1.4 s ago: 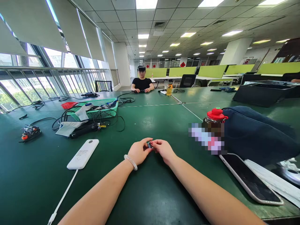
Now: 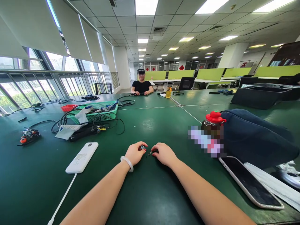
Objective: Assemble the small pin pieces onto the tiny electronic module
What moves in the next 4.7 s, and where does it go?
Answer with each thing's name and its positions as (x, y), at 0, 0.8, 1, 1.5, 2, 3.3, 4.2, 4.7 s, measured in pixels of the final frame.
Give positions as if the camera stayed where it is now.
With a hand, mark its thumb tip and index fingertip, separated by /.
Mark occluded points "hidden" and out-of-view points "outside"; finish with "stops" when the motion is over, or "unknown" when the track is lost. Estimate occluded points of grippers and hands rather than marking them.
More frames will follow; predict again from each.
right hand: (154, 154)/(152, 152) (158, 148)/(155, 146) (154, 153)/(152, 150) (151, 153)/(153, 154) (151, 153)/(152, 154) (152, 150)/(152, 152) (150, 153)/(152, 153) (152, 148)/(151, 150)

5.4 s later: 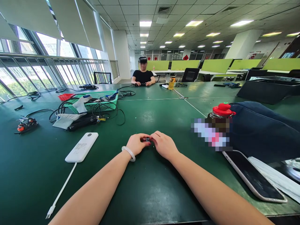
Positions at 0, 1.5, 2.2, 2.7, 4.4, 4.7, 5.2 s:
left hand: (150, 144)/(151, 138) (150, 138)/(149, 135) (152, 146)/(150, 140) (152, 148)/(152, 142) (114, 135)/(115, 134) (114, 131)/(116, 129) (154, 141)/(158, 138)
right hand: (153, 139)/(151, 140) (156, 141)/(153, 137) (158, 144)/(158, 145) (153, 141)/(152, 143) (153, 142)/(152, 143) (153, 143)/(151, 145) (149, 147)/(148, 145)

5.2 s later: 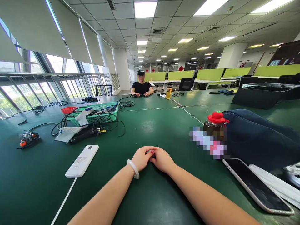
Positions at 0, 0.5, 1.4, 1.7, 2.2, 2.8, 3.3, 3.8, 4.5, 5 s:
tiny blue electronic module: hidden hidden hidden (148, 157) (148, 153) (148, 148) (149, 149) (149, 150) (149, 151) (138, 143)
left hand: (154, 151)/(158, 149) (142, 147)/(146, 150) (147, 144)/(152, 145) (142, 143)/(146, 142) (143, 146)/(148, 143) (149, 149)/(151, 147) (150, 151)/(153, 147) (151, 152)/(153, 143) (151, 153)/(155, 141) (140, 144)/(143, 141)
right hand: (150, 158)/(149, 156) (149, 158)/(147, 153) (149, 159)/(148, 156) (150, 157)/(147, 157) (151, 152)/(149, 154) (152, 150)/(149, 151) (152, 150)/(150, 151) (152, 150)/(151, 153) (151, 152)/(152, 157) (145, 167)/(143, 160)

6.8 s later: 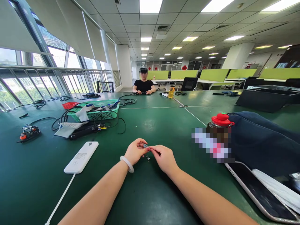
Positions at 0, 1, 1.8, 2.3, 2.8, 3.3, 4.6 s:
right hand: (152, 149)/(147, 148) (154, 148)/(150, 149) (153, 152)/(150, 152) (153, 152)/(150, 152) (154, 150)/(149, 148) (154, 149)/(148, 148) (151, 160)/(150, 159)

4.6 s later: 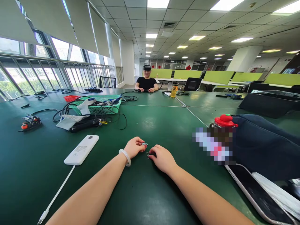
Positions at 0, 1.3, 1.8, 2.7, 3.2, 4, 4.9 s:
tiny blue electronic module: (145, 144) (147, 148) (147, 148) (150, 151) (144, 142) (145, 144) (149, 149)
left hand: (149, 148)/(144, 144) (149, 153)/(146, 146) (148, 153)/(146, 147) (151, 156)/(149, 150) (148, 144)/(144, 142) (148, 147)/(145, 143) (152, 154)/(149, 149)
right hand: (150, 156)/(150, 155) (150, 157)/(150, 157) (152, 155)/(151, 157) (153, 149)/(151, 150) (153, 149)/(151, 150) (151, 154)/(151, 156) (153, 148)/(152, 150)

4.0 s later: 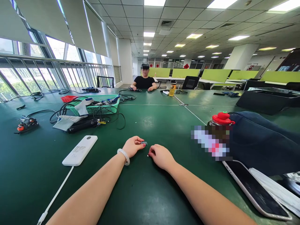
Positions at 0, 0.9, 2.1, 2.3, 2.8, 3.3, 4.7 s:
tiny blue electronic module: (144, 143) (148, 148) stops
left hand: (146, 147)/(144, 142) (151, 153)/(147, 148) (151, 155)/(148, 149) stops
right hand: (150, 153)/(150, 155) (152, 147)/(151, 150) (152, 149)/(149, 151) (153, 149)/(150, 151) (154, 151)/(152, 153) (154, 152)/(152, 153) (153, 149)/(152, 152)

